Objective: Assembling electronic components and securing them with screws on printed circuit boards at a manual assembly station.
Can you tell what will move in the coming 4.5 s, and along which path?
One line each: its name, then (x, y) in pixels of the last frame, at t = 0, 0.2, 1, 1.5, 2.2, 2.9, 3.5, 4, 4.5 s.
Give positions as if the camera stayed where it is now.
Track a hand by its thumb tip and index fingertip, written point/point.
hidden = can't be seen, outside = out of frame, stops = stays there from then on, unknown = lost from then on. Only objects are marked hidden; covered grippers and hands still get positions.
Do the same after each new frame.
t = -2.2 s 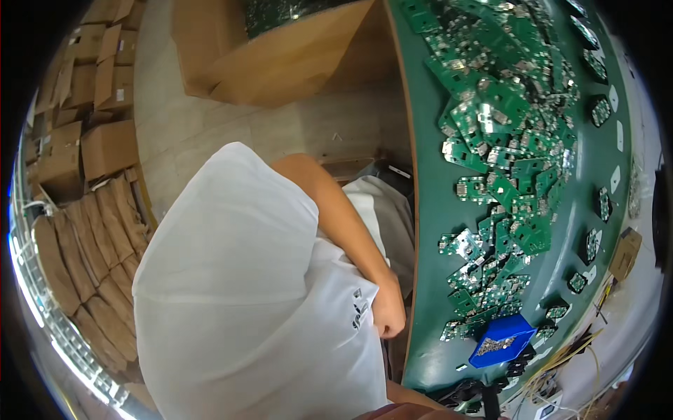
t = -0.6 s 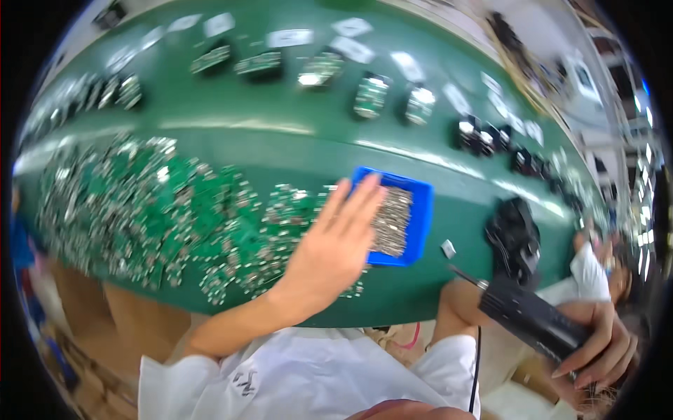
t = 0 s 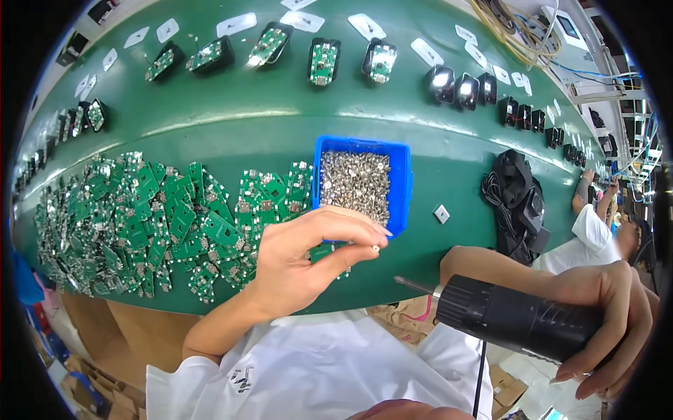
black electric screwdriver: (520, 318) (516, 312) (520, 180) (510, 59) (497, 64) (539, 82) (554, 318) (594, 186) hidden
small silver screw: (375, 249) (372, 265) hidden hidden hidden hidden hidden hidden hidden
left hand: (370, 252)/(374, 245) (374, 273)/(378, 267) (408, 218)/(418, 193) (353, 210)/(352, 207) (362, 212)/(360, 205) (352, 210)/(357, 205) (375, 298)/(381, 286) (382, 219)/(374, 185) (370, 217)/(371, 211)

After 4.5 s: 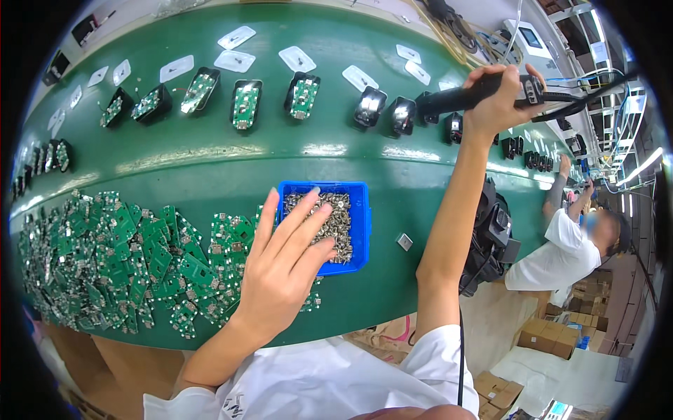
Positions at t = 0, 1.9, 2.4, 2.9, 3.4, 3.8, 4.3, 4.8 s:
black electric screwdriver: hidden (518, 335) (535, 148) (485, 89) (470, 90) (490, 102) (518, 327) (509, 324)
left hand: (328, 254)/(327, 250) (388, 341)/(393, 317) (347, 247)/(335, 219) (337, 254)/(335, 248) (339, 249)/(345, 243) (341, 247)/(348, 239) (383, 327)/(393, 316) (379, 322)/(390, 304)

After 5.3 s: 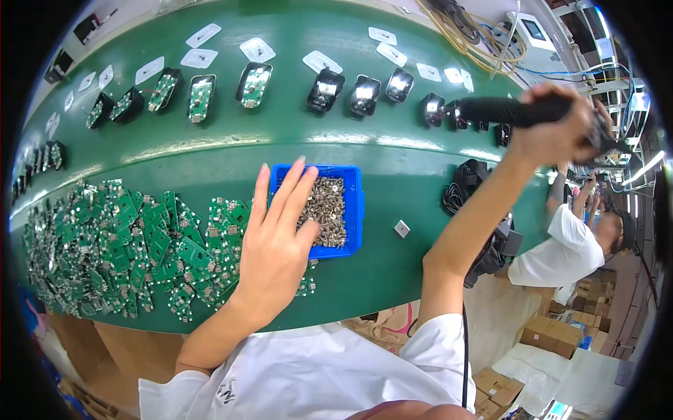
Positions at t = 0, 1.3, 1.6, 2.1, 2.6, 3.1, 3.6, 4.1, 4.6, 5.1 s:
black electric screwdriver: (515, 111) (468, 84) (474, 92) (478, 91) (533, 202) (380, 339) (358, 328) (350, 322) (348, 322) (372, 325)
black plastic housing with red wire: (433, 109) (433, 109) (433, 109) (421, 111) (385, 210) (272, 330) (262, 322) (268, 324) stops
left hand: (319, 234)/(319, 213) (323, 235)/(321, 228) (332, 227)/(331, 213) (410, 124)/(418, 92) (370, 235)/(387, 162) (293, 343)/(289, 294) (284, 340)/(277, 289) (286, 337)/(282, 292) unknown
right hand: (575, 97)/(588, 99) (492, 56)/(522, 58) (507, 67)/(531, 72) (500, 72)/(527, 71) (618, 264)/(646, 207) (432, 385)/(480, 356) (397, 367)/(444, 344) (390, 350)/(435, 308) (392, 348)/(422, 302) (420, 359)/(462, 304)

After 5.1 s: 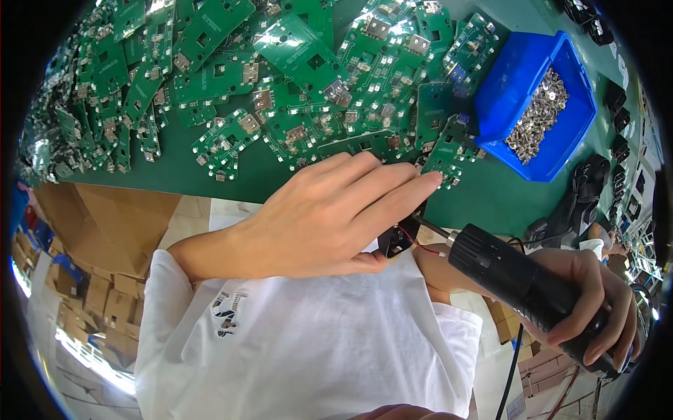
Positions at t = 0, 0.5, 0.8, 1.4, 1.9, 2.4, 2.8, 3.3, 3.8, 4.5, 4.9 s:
black electric screwdriver: (531, 292) (533, 300) (533, 308) (528, 321) (528, 320) (530, 341) (529, 344) (512, 313) (502, 301) (500, 285) (492, 288)
black plastic housing with red wire: (400, 231) (398, 190) (399, 190) (405, 179) (405, 179) (405, 179) (405, 179) (405, 179) (399, 224) (396, 227) (399, 231)
left hand: (387, 242)/(429, 181) (398, 230)/(439, 188) (406, 215)/(430, 182) (423, 268)/(427, 226) (419, 253)/(424, 242) (423, 282)/(433, 276) (412, 303)/(427, 289) (410, 249)/(426, 204) (404, 240)/(420, 172) (406, 247)/(419, 176) (412, 242)/(427, 179)
right hand: (577, 371)/(626, 354) (575, 372)/(614, 366) (566, 381)/(599, 379) (562, 384)/(589, 386) (574, 381)/(596, 384) unknown

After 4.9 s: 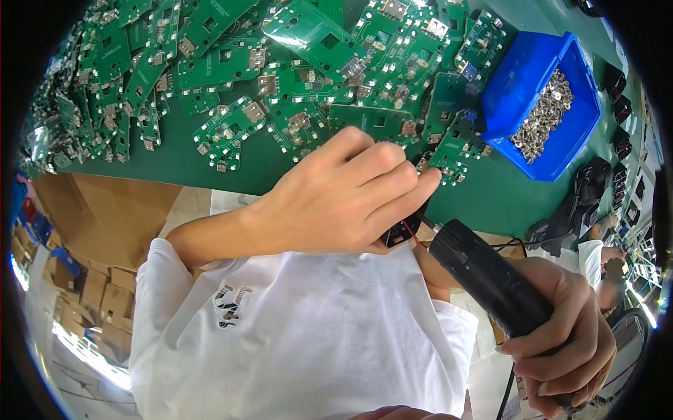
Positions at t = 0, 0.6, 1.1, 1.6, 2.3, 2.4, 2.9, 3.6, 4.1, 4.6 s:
black electric screwdriver: (496, 286) (494, 286) (493, 285) (490, 284) (494, 284) (494, 284) (490, 282) (497, 284) (496, 276) (528, 291)
left hand: (415, 238)/(431, 174) (415, 232)/(432, 173) (412, 226)/(432, 172) (414, 224)/(435, 170) (416, 229)/(435, 170) (414, 230)/(436, 172) (415, 227)/(437, 172) (414, 222)/(437, 172) (413, 224)/(434, 167) (406, 228)/(433, 167)
right hand: (553, 412)/(568, 402) (548, 417)/(553, 400) (544, 417)/(552, 402) (542, 418)/(552, 407) (558, 388)/(568, 405) (559, 390)/(568, 407) (542, 407)/(547, 403) (517, 401)/(552, 394) (525, 393)/(560, 384) (558, 385)/(582, 369)

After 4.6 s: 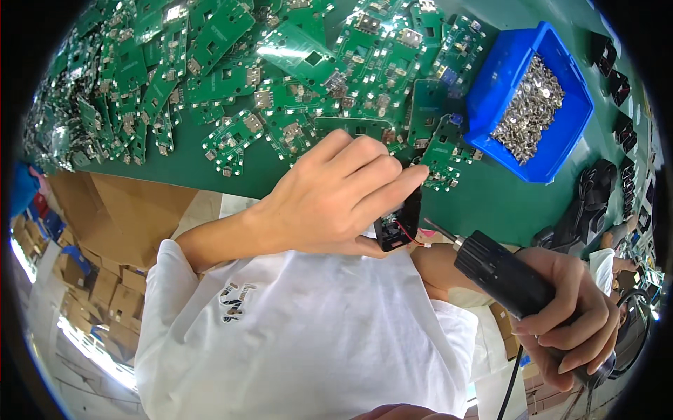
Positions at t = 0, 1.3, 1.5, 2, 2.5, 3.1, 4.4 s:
black electric screwdriver: (520, 294) (498, 279) (489, 281) (498, 282) (544, 313) (554, 290) (563, 203)
black plastic housing with red wire: (397, 220) (400, 225) (399, 224) (399, 222) (199, 160) hidden hidden
right hand: (553, 394)/(579, 377) (528, 400)/(560, 382) (509, 401)/(543, 385) (524, 408)/(555, 393) (562, 402)/(581, 393) (577, 376)/(600, 360) (622, 262)/(637, 258)

